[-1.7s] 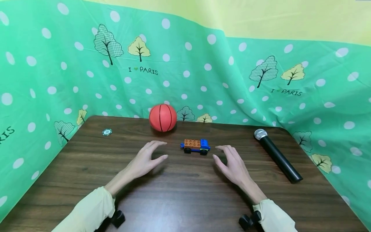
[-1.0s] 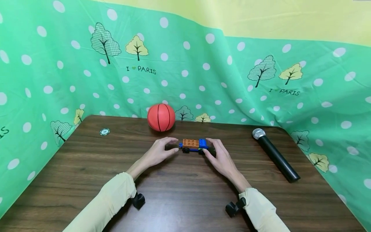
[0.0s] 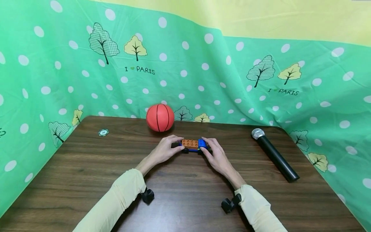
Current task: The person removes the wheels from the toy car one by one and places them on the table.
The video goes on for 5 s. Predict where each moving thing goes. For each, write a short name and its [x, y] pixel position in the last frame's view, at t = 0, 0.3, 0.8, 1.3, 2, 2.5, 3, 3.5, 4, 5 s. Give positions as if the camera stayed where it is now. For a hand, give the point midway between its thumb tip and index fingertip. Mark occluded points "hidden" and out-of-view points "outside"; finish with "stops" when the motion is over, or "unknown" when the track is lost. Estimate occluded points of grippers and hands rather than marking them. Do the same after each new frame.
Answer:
blue and orange toy truck: [193, 145] [193, 145] [191, 144] [189, 148] [185, 154] [184, 157] [185, 158] [184, 158] [183, 157] [183, 161]
small black toy wheel: [200, 152] [200, 153] [198, 152] [198, 155] [196, 153] [192, 148] stops
small black toy wheel: [185, 151] [185, 151] [183, 150] [180, 155] [181, 166] [190, 166] [191, 168] [190, 168] [189, 167] [190, 170]
left hand: [189, 144] [189, 143] [187, 142] [184, 147] [190, 150] [191, 149] [193, 150] [191, 150] [191, 149] [192, 154]
right hand: [207, 144] [207, 144] [206, 144] [205, 147] [198, 149] [196, 147] [195, 146] [194, 146] [195, 146] [195, 149]

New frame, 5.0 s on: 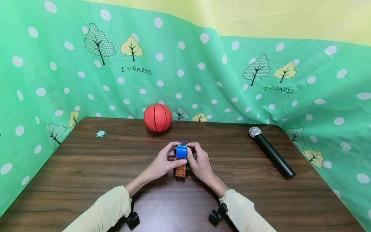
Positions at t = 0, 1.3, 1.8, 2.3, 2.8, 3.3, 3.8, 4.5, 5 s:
small black toy wheel: [189, 150] [189, 150] [188, 149] [190, 152] [188, 147] [193, 146] [197, 144] [201, 144] [202, 146]
right hand: [192, 148] [192, 149] [192, 148] [193, 149] [193, 146] [198, 145] [201, 145] [205, 144] [205, 146]

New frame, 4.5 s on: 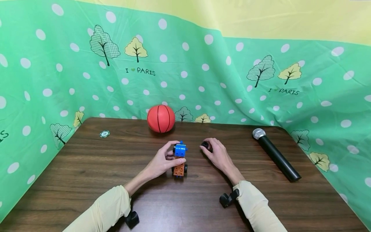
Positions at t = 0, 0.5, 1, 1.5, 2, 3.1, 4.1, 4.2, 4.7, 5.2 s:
blue and orange toy truck: [180, 160] [180, 160] [179, 160] [179, 159] [178, 157] [179, 152] stops
small black toy wheel: [186, 169] [186, 169] [186, 169] [185, 167] [185, 165] [188, 161] stops
right hand: [208, 145] [208, 147] [209, 145] [203, 152] [189, 161] [191, 155] [188, 156] [188, 156] stops

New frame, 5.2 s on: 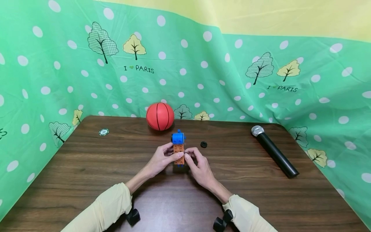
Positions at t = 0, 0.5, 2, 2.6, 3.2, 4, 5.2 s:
small black toy wheel: [187, 157] [188, 158] [189, 161] [196, 155] [208, 146] [212, 143] [213, 144]
right hand: [190, 156] [191, 157] [193, 161] [200, 154] [211, 146] [217, 143] [217, 144]

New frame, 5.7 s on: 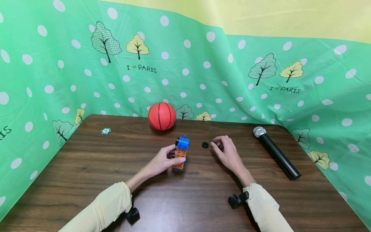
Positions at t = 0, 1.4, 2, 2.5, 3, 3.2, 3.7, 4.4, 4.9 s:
blue and orange toy truck: [181, 153] [182, 157] [180, 156] [180, 154] [182, 157] [183, 157] [183, 158] stops
small black toy wheel: hidden [182, 146] [186, 147] [188, 145] [190, 147] [190, 147] [190, 149] stops
left hand: [190, 156] [186, 149] [186, 147] [187, 150] [188, 153] [189, 153] stops
right hand: [218, 143] [194, 161] [189, 164] [189, 161] [197, 147] [195, 147] stops

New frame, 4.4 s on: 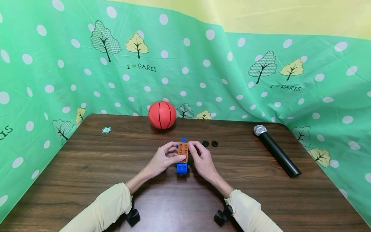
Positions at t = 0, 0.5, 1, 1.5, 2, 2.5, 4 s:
small black toy wheel: [190, 148] [191, 149] [190, 149] [190, 149] [190, 149] [190, 149] [199, 145]
right hand: [193, 146] [194, 148] [194, 147] [194, 149] [194, 148] [194, 148] [203, 145]

